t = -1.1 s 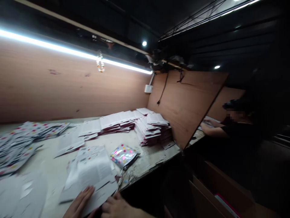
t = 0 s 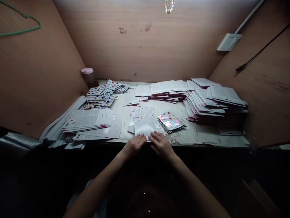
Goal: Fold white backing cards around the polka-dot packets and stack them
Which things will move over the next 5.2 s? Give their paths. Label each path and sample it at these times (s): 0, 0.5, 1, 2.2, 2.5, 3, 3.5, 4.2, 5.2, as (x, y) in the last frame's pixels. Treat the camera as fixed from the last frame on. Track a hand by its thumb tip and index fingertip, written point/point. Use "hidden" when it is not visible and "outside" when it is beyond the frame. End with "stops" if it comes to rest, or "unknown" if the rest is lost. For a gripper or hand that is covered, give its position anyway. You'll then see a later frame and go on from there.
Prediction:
white printed backing card: (145, 127) (144, 90) stops
white printed backing card: hidden (140, 115) (142, 115) (135, 115) (134, 116) (136, 113) (136, 112) (145, 118) (143, 119)
polka-dot packet: (170, 121) (170, 121) (170, 121) (170, 121) (170, 120) (169, 113) (154, 122) hidden hidden
left hand: (143, 143)/(148, 140) (137, 134)/(138, 127) (140, 123)/(132, 117) (119, 116)/(135, 112) (118, 115)/(133, 111) (120, 112)/(135, 109) (124, 112)/(139, 110) (143, 124)/(140, 118) (147, 145)/(146, 130)
right hand: (152, 144)/(148, 138) (147, 97)/(145, 94) (150, 108)/(147, 102) (161, 126)/(158, 125) (169, 126)/(172, 117) (173, 122)/(167, 114) (148, 132)/(144, 120) (154, 125)/(152, 126) (154, 129)/(153, 131)

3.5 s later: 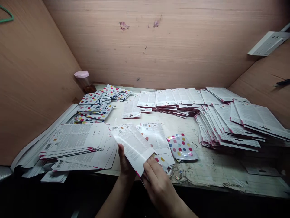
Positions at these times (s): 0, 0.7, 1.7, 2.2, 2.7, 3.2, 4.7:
white printed backing card: (134, 148) (148, 153) (146, 153) (146, 153) (146, 149) (143, 146) (162, 97)
white printed backing card: hidden hidden hidden hidden hidden (161, 145) (141, 136)
left hand: (117, 144)/(139, 134) (143, 153)/(140, 142) (147, 184)/(148, 162) (148, 183)/(146, 161) (139, 168)/(143, 163) (135, 172)/(142, 165) (129, 147)/(127, 147)
right hand: (150, 178)/(144, 161) (159, 155)/(156, 157) (158, 161)/(157, 162) (156, 171)/(154, 175) (155, 165)/(151, 163) (151, 167)/(144, 156) (151, 156)/(147, 153)

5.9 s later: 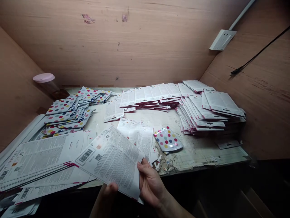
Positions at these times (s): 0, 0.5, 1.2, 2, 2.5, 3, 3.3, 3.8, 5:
white printed backing card: (113, 162) (100, 159) (111, 153) (132, 157) (134, 155) (134, 156) (134, 156) (134, 151) (133, 152)
polka-dot packet: (168, 139) (168, 139) (149, 169) hidden hidden hidden hidden hidden hidden
right hand: (140, 162)/(138, 152) (159, 152)/(159, 146) (165, 173)/(149, 166) (137, 180)/(129, 173) (147, 161)/(144, 160) (144, 163)/(143, 167) (143, 170)/(142, 174) (144, 169)/(144, 172) (155, 171)/(150, 175)

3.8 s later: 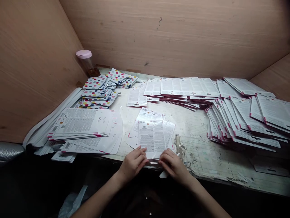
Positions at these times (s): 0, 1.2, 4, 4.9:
white printed backing card: (152, 139) (151, 140) (97, 119) (97, 119)
bunch of polka-dot packets: (97, 87) (97, 87) (87, 67) (222, 136)
left hand: (146, 161)/(150, 158) (143, 159)/(150, 155) (137, 157)/(136, 146) (136, 126)/(134, 123)
right hand: (161, 160)/(161, 162) (175, 166)/(168, 167) (116, 84)/(101, 71) (173, 148)/(165, 142)

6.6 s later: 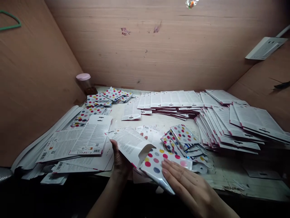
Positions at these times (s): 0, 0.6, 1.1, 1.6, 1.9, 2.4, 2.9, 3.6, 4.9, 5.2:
white printed backing card: (130, 145) (134, 150) (150, 158) (149, 158) (149, 158) (148, 158) (149, 158) (148, 153) (169, 97) (166, 100)
white printed backing card: hidden hidden hidden hidden hidden hidden hidden hidden (145, 148) (142, 139)
left hand: (111, 139)/(135, 130) (113, 142)/(140, 135) (143, 147)/(145, 142) (151, 191)/(152, 168) (150, 191)/(150, 168) (150, 192)/(150, 168) (150, 192)/(148, 171) (143, 174)/(146, 168) (141, 156)/(130, 147) (134, 152)/(129, 151)
right hand: (182, 190)/(166, 176) (161, 188)/(144, 173) (151, 179)/(145, 170) (159, 167)/(157, 169) (159, 167)/(157, 170) (159, 166)/(158, 169) (162, 174)/(159, 174) (157, 170)/(154, 169) (169, 100)/(167, 101) (157, 143)/(154, 147)

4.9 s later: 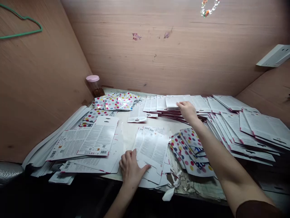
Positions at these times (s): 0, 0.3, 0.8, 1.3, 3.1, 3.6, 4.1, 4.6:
white printed backing card: (152, 151) (150, 143) (153, 149) (149, 169) (156, 166) (153, 160) stops
left hand: (148, 160)/(136, 150) (142, 155)/(137, 154) (152, 170)/(146, 164) (136, 193)/(158, 150) (148, 156)/(150, 147) (157, 197)/(158, 173) (156, 198)/(157, 173) (156, 199)/(156, 173)
right hand: (177, 104)/(175, 105) (166, 148)/(162, 152) (167, 166)/(162, 164) (173, 174)/(164, 172) (162, 202)/(153, 185) (166, 169)/(164, 172) (164, 169)/(163, 172) (167, 179)/(165, 179)

